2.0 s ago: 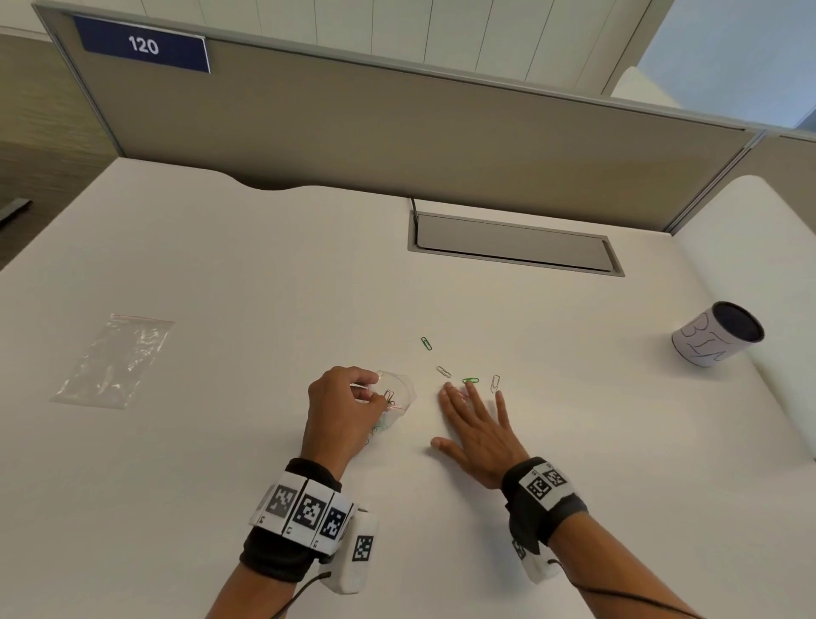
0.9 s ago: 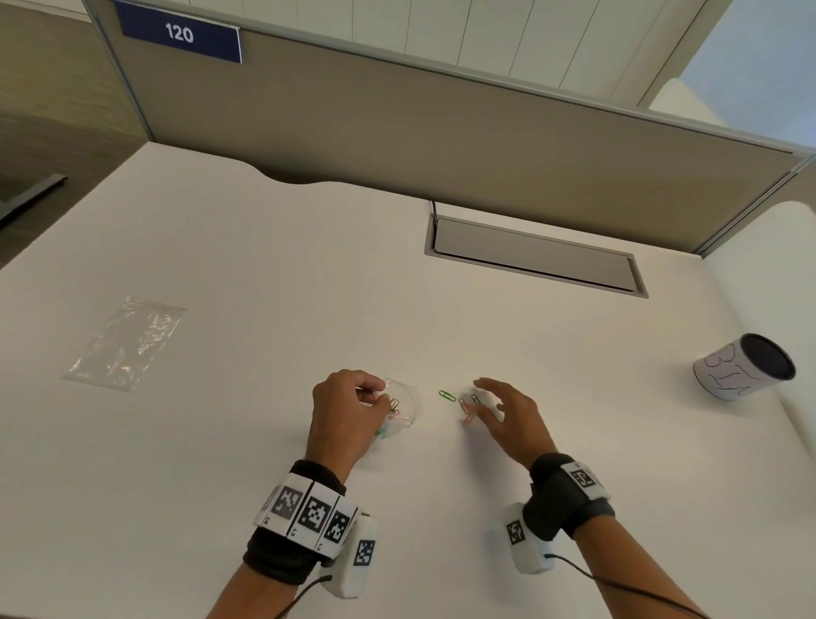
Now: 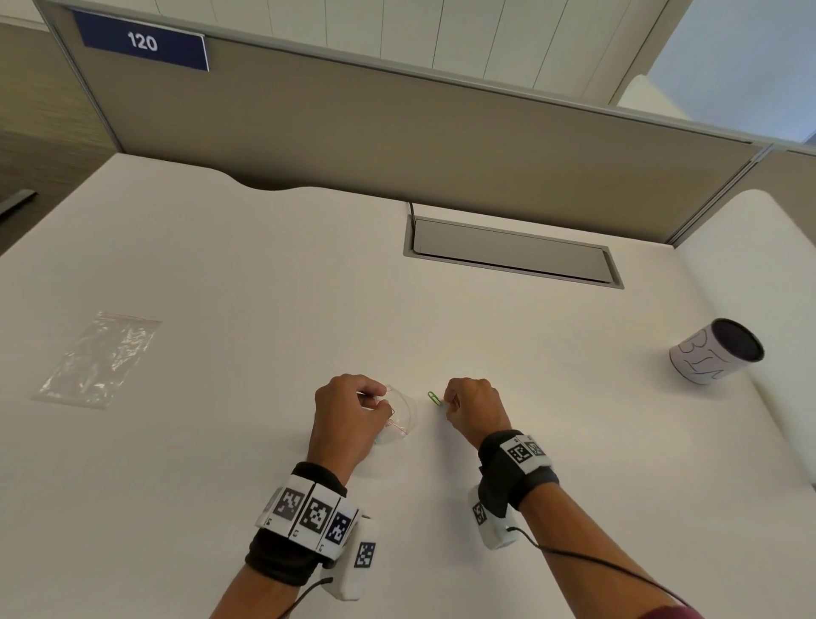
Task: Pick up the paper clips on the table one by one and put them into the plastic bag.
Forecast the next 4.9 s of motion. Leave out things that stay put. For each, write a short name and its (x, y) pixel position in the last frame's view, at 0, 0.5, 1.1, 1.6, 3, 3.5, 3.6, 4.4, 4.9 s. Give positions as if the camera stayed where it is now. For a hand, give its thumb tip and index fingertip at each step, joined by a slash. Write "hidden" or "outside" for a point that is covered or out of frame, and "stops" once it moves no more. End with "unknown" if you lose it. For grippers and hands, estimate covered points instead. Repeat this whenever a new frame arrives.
clear zip bag of colorful paper clips: (396, 415) (395, 416) (388, 424) (391, 431) (398, 422) (395, 422) (395, 420) (388, 417) (377, 414)
dark green paper clip: (435, 398) (435, 398) hidden hidden (432, 395) (434, 394) (435, 395) (403, 402) (378, 416)
pink paper clip: (450, 408) (449, 404) (389, 415) hidden hidden hidden hidden hidden hidden
left hand: (383, 403)/(384, 391) (382, 405)/(383, 392) (376, 403)/(378, 390) (387, 400)/(383, 392) (378, 413)/(384, 398) (375, 411)/(381, 396) (374, 411)/(380, 396) (373, 408)/(373, 393) (365, 400)/(367, 385)
right hand: (459, 406)/(448, 404) (452, 397)/(453, 390) (395, 407)/(393, 405) (384, 401)/(391, 398) (431, 401)/(450, 398) (436, 399)/(444, 390) (439, 399)/(445, 393) (412, 403)/(412, 399) (380, 434)/(384, 422)

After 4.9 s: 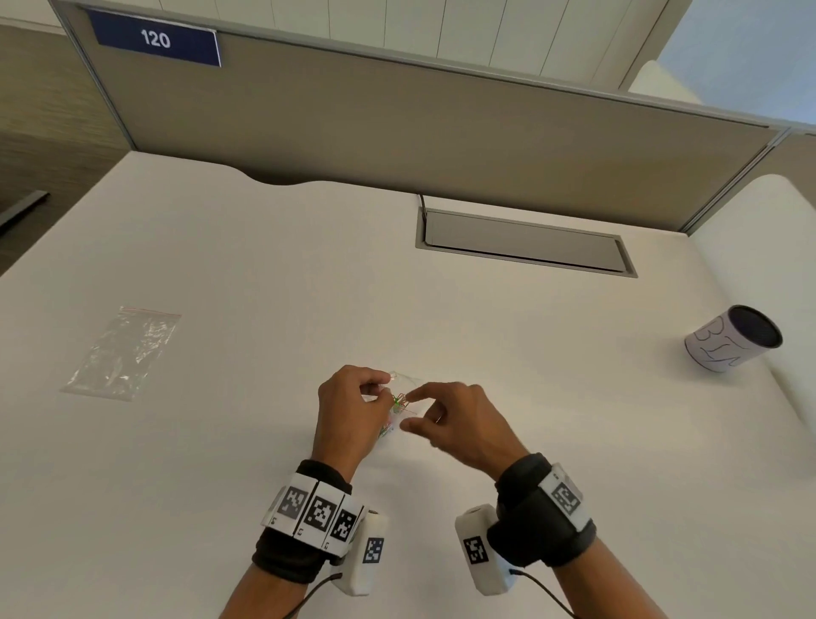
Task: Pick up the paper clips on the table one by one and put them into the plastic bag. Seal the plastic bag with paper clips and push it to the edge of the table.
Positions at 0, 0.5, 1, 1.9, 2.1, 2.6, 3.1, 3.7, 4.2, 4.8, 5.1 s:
clear zip bag of colorful paper clips: (398, 402) (401, 413) (438, 435) (451, 434) (458, 432) (476, 432) (476, 439) (480, 429) (478, 429) stops
left hand: (385, 388)/(386, 373) (374, 413)/(389, 396) (430, 430)/(417, 418) (426, 413)/(416, 390) (451, 435)/(449, 385) (478, 411)/(474, 411) (483, 415)/(480, 411) (479, 406)/(475, 406) (470, 407)/(466, 408) stops
right hand: (401, 420)/(404, 409) (426, 410)/(428, 413) (478, 421)/(477, 418) (492, 407)/(531, 399) (489, 410)/(526, 404) (497, 409)/(533, 405) (496, 410)/(528, 400) (504, 404)/(539, 403) (510, 403)/(545, 404) (494, 408)/(527, 400) (484, 413)/(516, 401)

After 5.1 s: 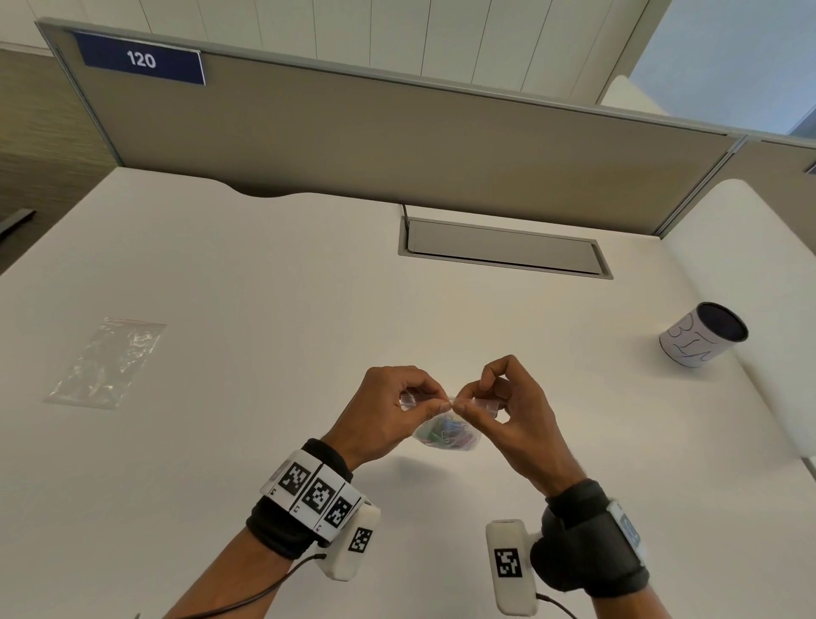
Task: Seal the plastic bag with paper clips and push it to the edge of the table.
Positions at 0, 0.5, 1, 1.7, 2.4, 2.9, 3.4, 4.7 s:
clear zip bag of colorful paper clips: (447, 425) (450, 419) (451, 413) (439, 410) (393, 392) (370, 404) hidden hidden
left hand: (446, 404)/(446, 401) (445, 400)/(443, 398) (445, 394)/(438, 389) (421, 384)/(415, 384) (388, 353)/(383, 356) (324, 353)/(317, 339) unknown
right hand: (458, 406)/(488, 394) (464, 398)/(495, 396) (476, 391)/(510, 393) (466, 391)/(502, 378) (446, 367)/(433, 347) (354, 419)/(363, 399) unknown

